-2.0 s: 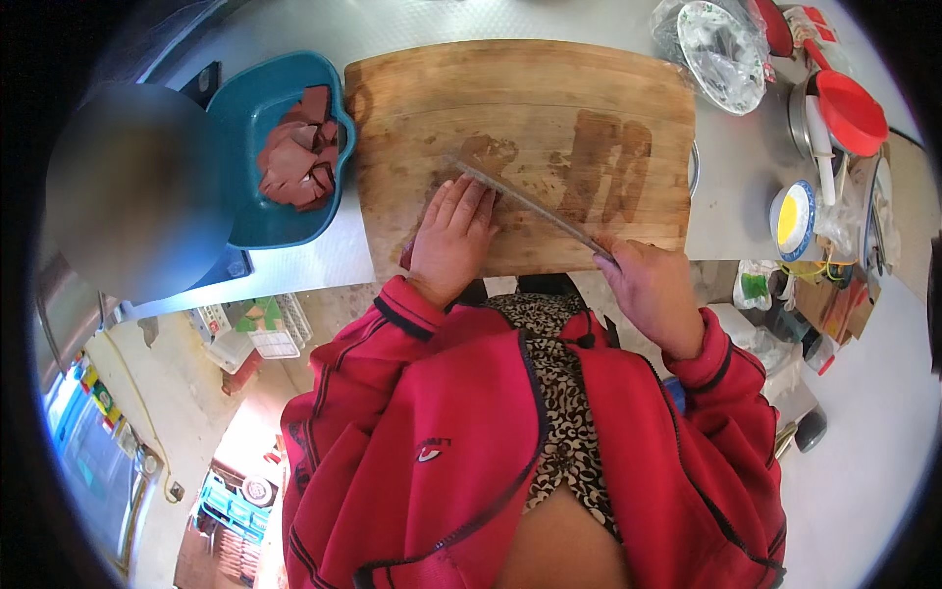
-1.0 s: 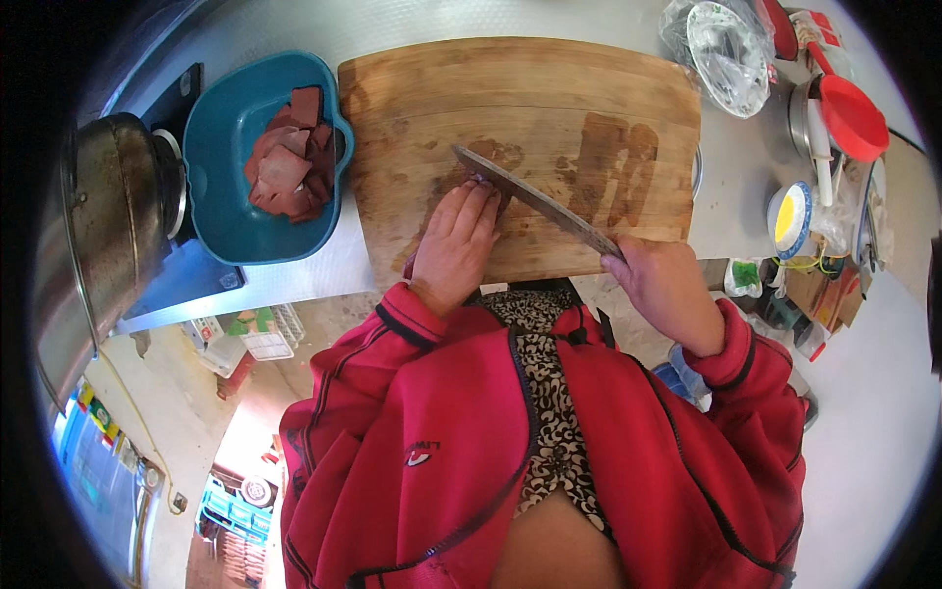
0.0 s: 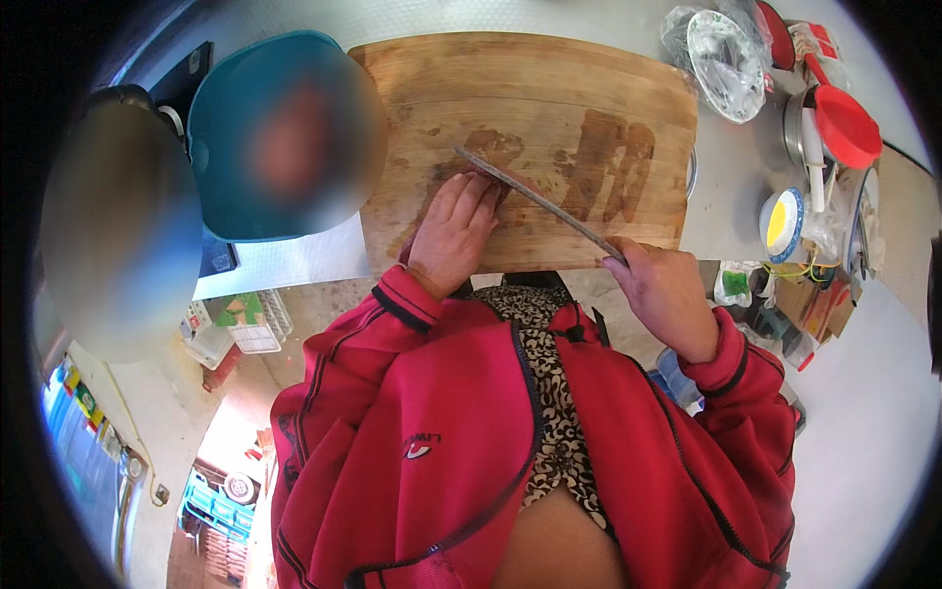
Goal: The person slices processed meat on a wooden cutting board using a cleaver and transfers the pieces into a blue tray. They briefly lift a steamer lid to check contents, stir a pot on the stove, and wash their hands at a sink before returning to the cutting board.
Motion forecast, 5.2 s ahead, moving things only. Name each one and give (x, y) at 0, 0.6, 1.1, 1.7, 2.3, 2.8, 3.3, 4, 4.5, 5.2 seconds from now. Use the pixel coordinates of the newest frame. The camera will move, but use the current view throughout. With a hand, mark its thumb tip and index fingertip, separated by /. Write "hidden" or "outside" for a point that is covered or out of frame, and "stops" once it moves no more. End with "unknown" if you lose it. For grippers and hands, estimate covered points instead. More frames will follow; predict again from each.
cleaver with wooden handle: (533, 197) (491, 172) (520, 183) (506, 180) (506, 177) (514, 195) (479, 165) (505, 197) (471, 180) (502, 202)
left hand: (492, 224)/(497, 184) (491, 227)/(495, 188) (491, 228)/(493, 192) (492, 226)/(496, 192) (489, 231)/(493, 196) (489, 229)/(491, 195) (487, 231)/(489, 198) stops
right hand: (606, 266)/(626, 260) (555, 229)/(571, 224) (590, 251)/(606, 245) (579, 239)/(595, 235) (576, 244)/(590, 236) (588, 257)/(607, 250) (541, 226)/(562, 227) (580, 260)/(601, 255) (533, 235)/(554, 234) (575, 265)/(595, 260)

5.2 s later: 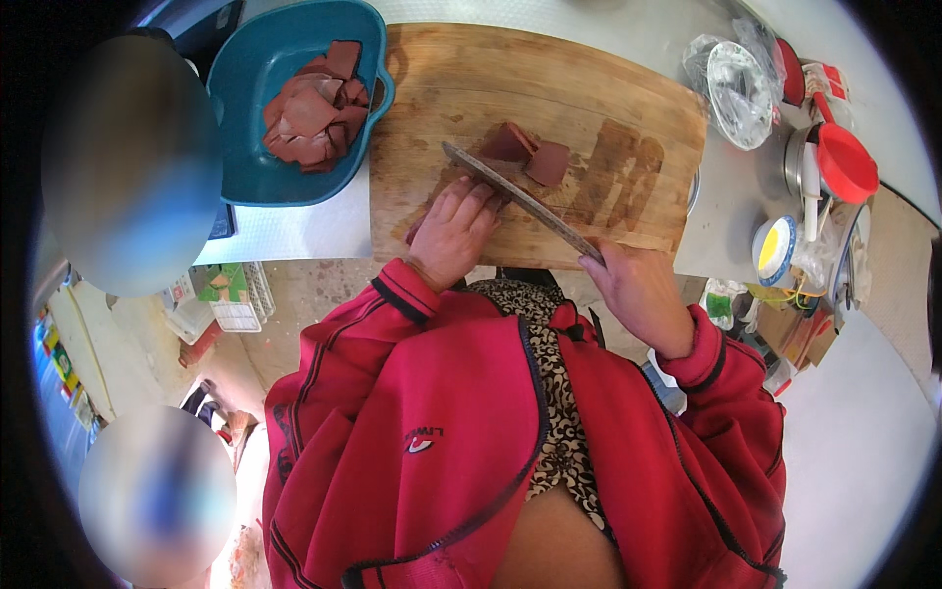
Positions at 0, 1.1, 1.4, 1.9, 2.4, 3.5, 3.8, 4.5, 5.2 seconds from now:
cleaver with wooden handle: (518, 196) (506, 181) (513, 195) (473, 176) (474, 197) (338, 205) (319, 182) (351, 163) (358, 159)
thin meat slice: hidden hidden hidden (491, 175) (503, 170) (355, 129) (328, 117) (292, 83) (313, 65)
thin meat slice: hidden hidden hidden hidden (481, 192) (338, 200) (316, 185) (347, 162) (352, 160)
left hand: (492, 225)/(499, 195) (490, 227)/(493, 198) (490, 226)/(495, 196) (488, 229)/(490, 200) (491, 237)/(486, 213) (344, 153)/(349, 112) (319, 139)/(319, 99) (298, 84)/(296, 61) (301, 61)/(297, 48)
right hand: (583, 263)/(602, 261) (572, 252)/(591, 251) (575, 264)/(598, 263) (532, 235)/(549, 235) (565, 238)/(558, 209) (458, 158)/(401, 130) (409, 130)/(356, 111) (481, 124)/(424, 96) (514, 135)/(470, 111)

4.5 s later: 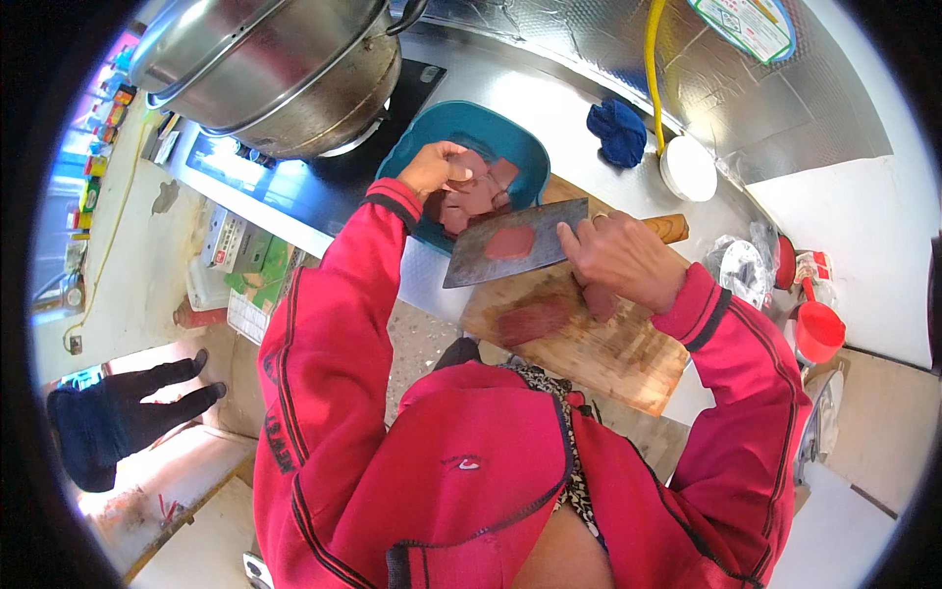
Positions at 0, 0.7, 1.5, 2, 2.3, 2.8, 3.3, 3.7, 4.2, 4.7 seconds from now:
cleaver with wooden handle: (518, 244) (526, 244) (538, 249) (569, 293) (614, 308) (578, 328) (580, 334) (583, 331) (560, 314) (578, 315)
thin meat slice: (465, 168) (485, 165) (495, 167) hidden hidden hidden hidden hidden hidden hidden
thin meat slice: (509, 243) (515, 244) (519, 240) (493, 170) stops
left hand: (470, 172)/(472, 154) (476, 156)/(476, 145) (513, 250)/(530, 225) (483, 161)/(490, 147) (522, 250)/(535, 233) (532, 340)/(548, 314) stops
right hand: (598, 257)/(579, 229) (610, 270)/(602, 248) (599, 263)/(597, 245) (655, 322)/(647, 304) (644, 371)/(654, 374) (601, 390)/(608, 385) (603, 395)/(610, 387) (609, 385)/(618, 389) (583, 366)/(594, 370) (603, 376)/(613, 379)

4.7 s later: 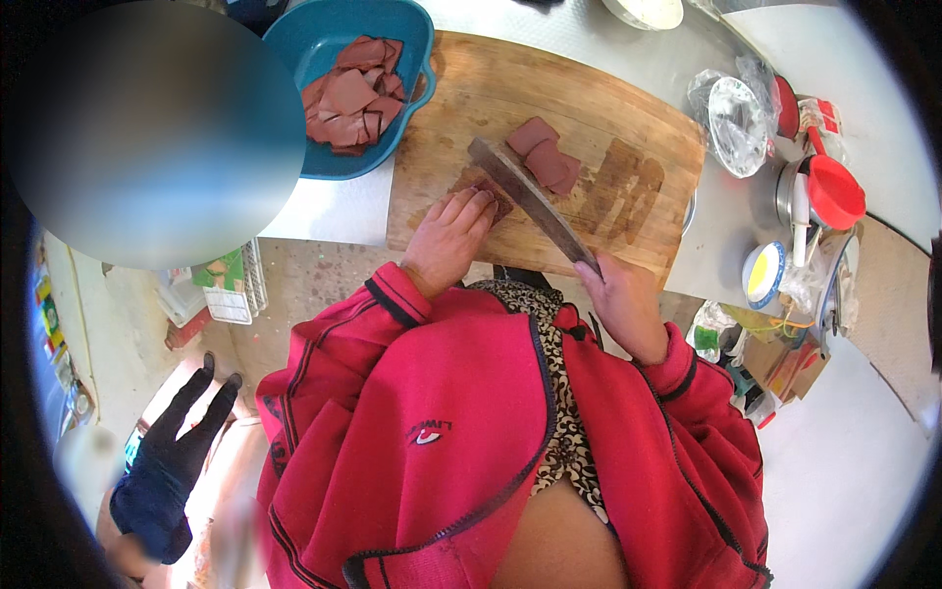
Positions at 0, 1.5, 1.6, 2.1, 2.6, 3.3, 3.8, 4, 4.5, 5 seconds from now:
cleaver with wooden handle: (527, 196) (511, 201) (516, 211) (487, 194) (506, 203) (477, 198) (471, 214) (489, 224) (370, 226) (224, 209)
thin meat slice: hidden hidden hidden hidden hidden hidden (484, 195) (489, 203) (376, 185) (279, 135)
left hand: (477, 237)/(492, 203) (476, 238)/(488, 209) (475, 237)/(489, 208) (477, 236)/(492, 209) (477, 236)/(483, 207) (475, 238)/(481, 212) (475, 255)/(477, 226) (436, 270)/(434, 253) (385, 221)/(386, 156) (273, 162)/(291, 130)
right hand: (575, 270)/(592, 269) (565, 264)/(586, 262) (570, 274)/(589, 272) (538, 253)/(555, 254) (558, 263)/(578, 261) (528, 258)/(544, 260) (564, 268)/(555, 233) (595, 263)/(578, 225) (529, 179)/(475, 142) (401, 152)/(363, 117)

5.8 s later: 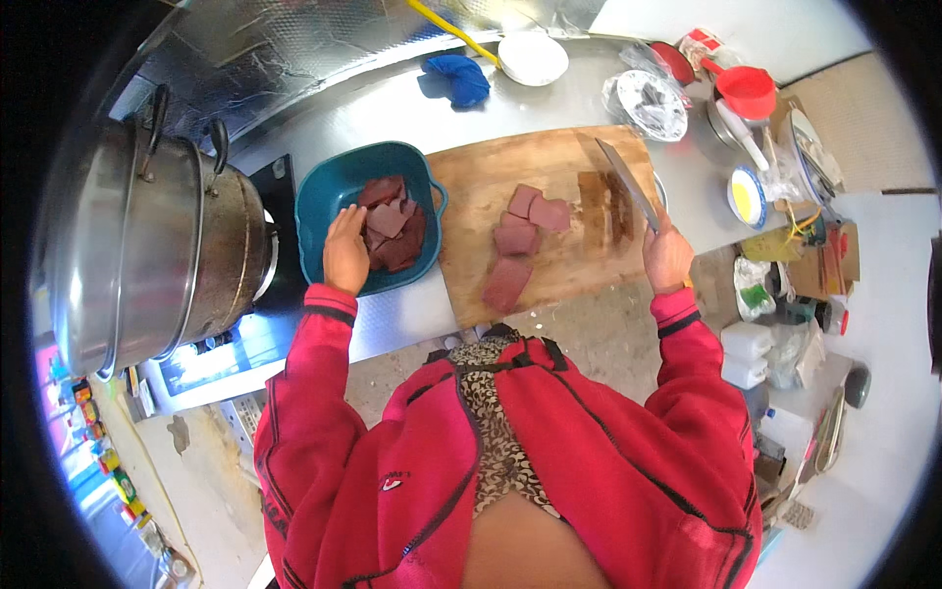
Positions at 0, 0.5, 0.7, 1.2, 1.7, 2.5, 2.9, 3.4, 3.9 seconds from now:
cleaver with wooden handle: (627, 181) (619, 194) (617, 193) (599, 201) (578, 205) stops
domed steel steamer lid: (85, 250) (85, 250) (85, 250) (113, 215) (121, 208) (84, 293) (97, 335) (106, 340) (107, 342)
left hand: (355, 233)/(363, 210) (225, 303)/(211, 269) unknown
right hand: (652, 230)/(662, 203) (631, 244)/(639, 221) (631, 240)/(639, 226) (603, 222)/(612, 211) (576, 233)/(585, 220) (494, 182)/(498, 165) (255, 110)/(255, 88) (160, 166)/(146, 140) (168, 166)/(154, 148)

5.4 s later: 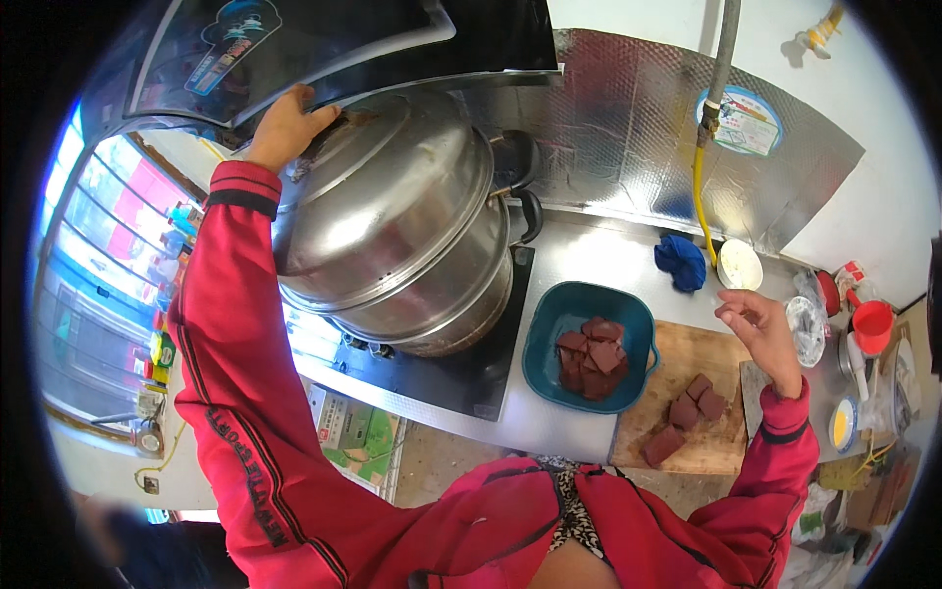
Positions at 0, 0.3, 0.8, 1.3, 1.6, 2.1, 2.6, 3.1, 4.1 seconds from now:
cleaver with wooden handle: (752, 395) (752, 395) (752, 395) (752, 395) (752, 395) (752, 395) (752, 395) (757, 399) (712, 436)
domed steel steamer lid: (380, 188) (384, 189) (361, 193) (361, 193) (361, 193) (361, 193) (361, 193) (361, 193) hidden
left hand: (333, 108)/(307, 94) (344, 103)/(308, 89) (280, 140)/(273, 120) (389, 359)/(387, 345) (394, 309)/(365, 298) (347, 414)/(313, 407) (598, 470)/(611, 456) (652, 464)/(654, 426) (660, 474)/(667, 450)
right hand: (725, 316)/(722, 298) (728, 328)/(724, 310) (750, 356)/(736, 344) (700, 369)/(689, 354) (682, 377)/(673, 364) (703, 415)/(696, 402) (761, 455)/(767, 447) (735, 452)/(750, 438) (733, 476)/(733, 463)

